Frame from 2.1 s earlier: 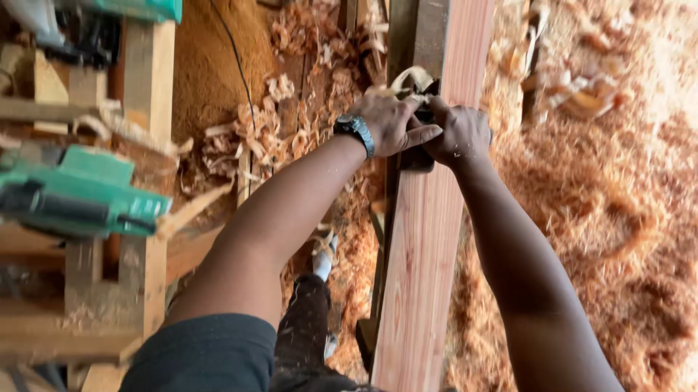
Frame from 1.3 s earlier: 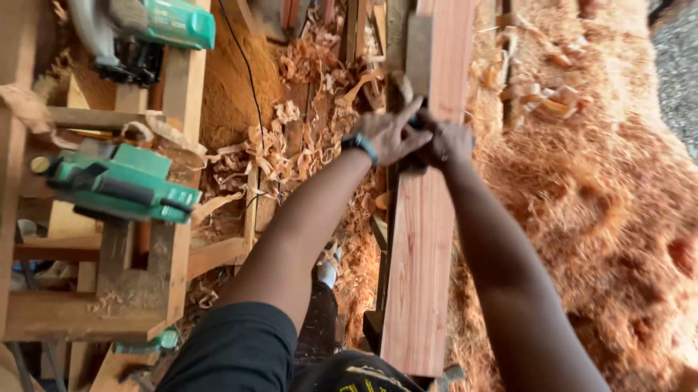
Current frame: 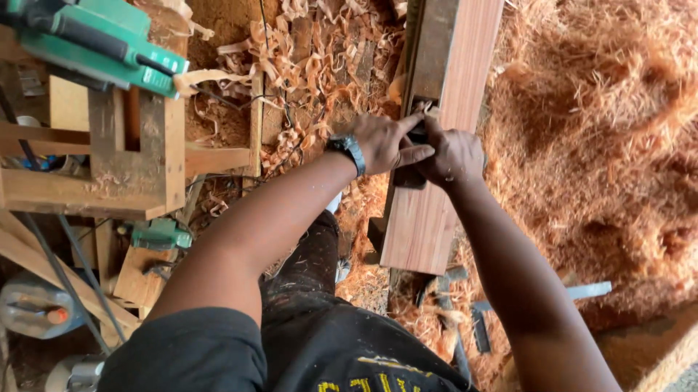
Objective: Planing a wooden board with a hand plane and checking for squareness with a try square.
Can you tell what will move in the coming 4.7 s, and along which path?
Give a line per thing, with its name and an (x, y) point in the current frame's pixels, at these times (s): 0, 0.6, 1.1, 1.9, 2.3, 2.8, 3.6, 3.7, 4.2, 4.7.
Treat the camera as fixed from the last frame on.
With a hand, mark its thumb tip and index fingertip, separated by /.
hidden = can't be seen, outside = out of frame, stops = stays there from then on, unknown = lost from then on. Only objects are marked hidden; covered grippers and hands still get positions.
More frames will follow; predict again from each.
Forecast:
wooden hand plane with crossbar handle: (426, 85) outside outside (441, 123) (412, 278) (426, 228) outside outside outside (481, 1)
long pale wood shaving: hidden outside outside outside (236, 198) hidden hidden hidden hidden hidden
long ribbon wood shaving: hidden hidden hidden hidden hidden hidden (477, 9) (477, 9) outside (308, 242)
left hand: (430, 152)/(419, 117) outside outside outside (401, 391)/(397, 317) (426, 309)/(416, 255) (466, 25)/outside outside outside (278, 233)/(265, 220)
right hand: (421, 150)/(424, 125) outside outside (416, 166)/(446, 141) (405, 328)/(411, 299) (417, 288)/(420, 252) (472, 40)/(482, 32) (474, 3)/(484, 0) outside (461, 31)/(482, 26)

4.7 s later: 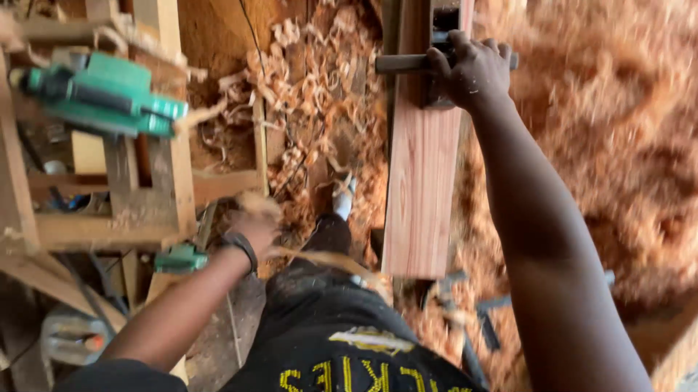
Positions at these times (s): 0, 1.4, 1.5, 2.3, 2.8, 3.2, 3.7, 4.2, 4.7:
wooden hand plane with crossbar handle: (444, 22) (428, 142) (427, 170) (426, 194) (444, 49) outside (449, 105) (433, 257) (446, 113)
left hand: (284, 250)/(271, 240) (402, 209)/(421, 187) (399, 242)/(419, 219) (397, 263)/(421, 236) (418, 97)/(418, 98) outside (422, 162)/(449, 137) (405, 348)/(429, 325) (416, 177)/(439, 160)
right hand: (429, 51)/(449, 43) (453, 234)/(437, 202) (436, 257)/(429, 236) (436, 272)/(436, 247) (455, 102)/(450, 81) outside (466, 186)/(461, 149) (443, 350)/(437, 313) (470, 185)/(470, 182)

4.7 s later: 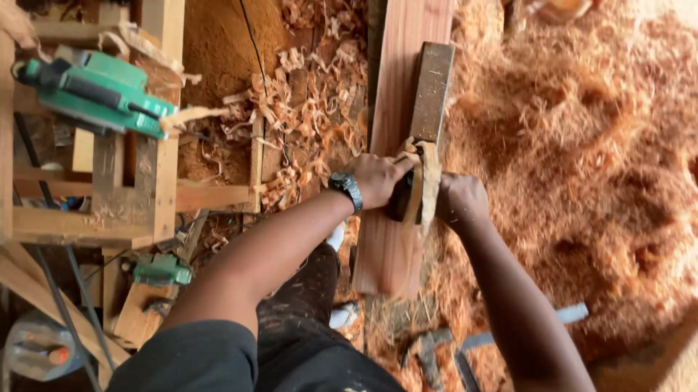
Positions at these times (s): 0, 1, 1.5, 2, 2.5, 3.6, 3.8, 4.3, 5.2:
wooden hand plane with crossbar handle: (425, 131) (435, 86) (416, 285) (430, 191) (447, 61) (519, 139) stops
steel try square with black handle: (489, 336) (489, 336) (489, 336) (489, 336) (489, 336) (508, 335) (510, 328) (523, 354) (252, 145)
bunch of curly wood shavings: (425, 185) (425, 185) (425, 185) (425, 185) (425, 185) (397, 277) (294, 271) hidden hidden
left hand: (384, 180)/(407, 166) (399, 122)/(403, 127) (378, 361)/(374, 358) (387, 238)/(386, 244) (416, 98)/(409, 99) (367, 292)/(376, 286) (286, 281)/(296, 270) (330, 295)/(338, 256) (182, 164)/(202, 145)
right hand: (441, 195)/(441, 193) (447, 136)/(432, 112) (415, 368)/(408, 336) (421, 262)/(421, 230) (454, 103)/(451, 99) (447, 365)/(467, 365) (454, 373)/(473, 371) (456, 381)/(494, 382) (378, 296)/(367, 293)

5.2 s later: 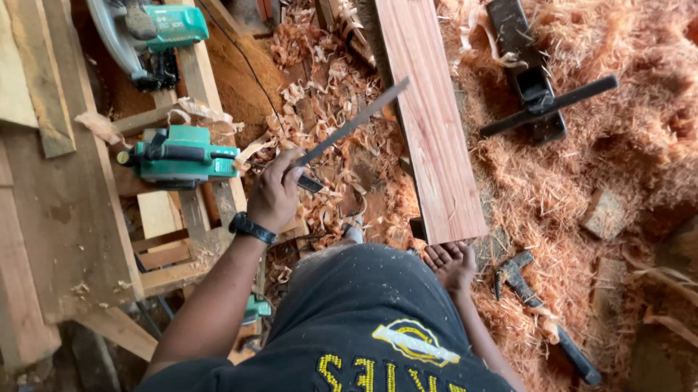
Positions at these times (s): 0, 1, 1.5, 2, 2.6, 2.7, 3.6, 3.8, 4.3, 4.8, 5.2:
long reddish wooden board: (428, 109) (443, 71) (453, 70) (442, 58) (452, 59) (459, 54) (448, 74) (445, 82) (415, 75) (426, 102) (426, 102)
steel try square with black handle: (344, 131) (461, 93) (473, 85) outside outside outside outside outside (396, 100) (560, 215) (591, 273)
left hand: (296, 163)/(304, 147) (365, 109)/(397, 86) (374, 105)/(407, 75) unknown
right hand: (462, 240)/(449, 244) (460, 240)/(445, 238) (470, 237)/(457, 235) (467, 247)/(454, 248) (484, 229)/(473, 210) (485, 218)/(467, 215) (472, 196)/(464, 193) (473, 214)/(473, 223) (442, 204)/(441, 230) (504, 259)/(503, 240) (598, 311)/(595, 306)

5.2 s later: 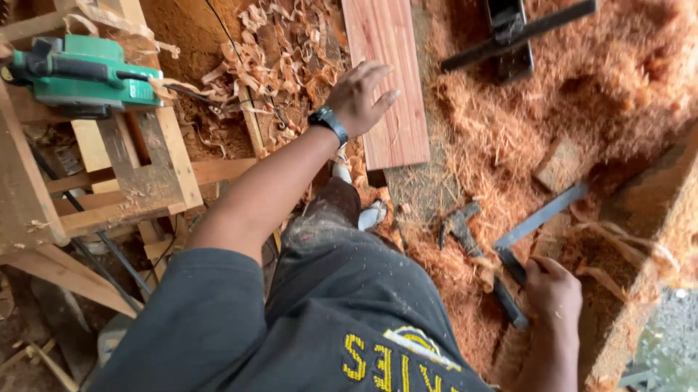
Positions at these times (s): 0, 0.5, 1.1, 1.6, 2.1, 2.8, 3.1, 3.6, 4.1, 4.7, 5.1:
wooden hand plane with crossbar handle: (507, 16) (507, 16) outside outside (384, 95) outside outside outside outside (428, 127) (427, 105)
steel try square with black handle: (532, 223) (518, 212) stops
left hand: (398, 95)/(392, 70) (406, 199)/(412, 199) outside outside (390, 168)/(379, 124) outside outside outside (278, 63)/(250, 39) (448, 205)/(427, 158) (437, 167)/(419, 122)
right hand: (533, 260)/(531, 256) (509, 62)/(538, 3) (518, 4)/outside (408, 6)/outside (386, 154)/(387, 120) outside outside outside outside (420, 205)/(433, 155) (414, 175)/(429, 133)

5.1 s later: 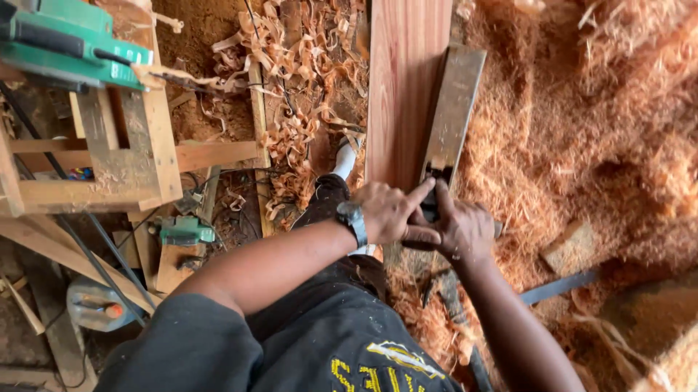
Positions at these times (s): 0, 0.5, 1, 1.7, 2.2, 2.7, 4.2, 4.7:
wooden hand plane with crossbar handle: (445, 148) outside (418, 34) (363, 184) outside (534, 53) (523, 130) (523, 130)
steel try square with black handle: (543, 292) (543, 292) (543, 292) (543, 292) (543, 292) (543, 292) (461, 235) (242, 55)
left hand: (438, 241)/(430, 179) outside (433, 51)/(415, 34) (365, 263)/(346, 189) (366, 27)/outside outside (349, 225)/(387, 213) (170, 103)/(186, 40)
right hand: (413, 229)/(439, 184) outside unknown

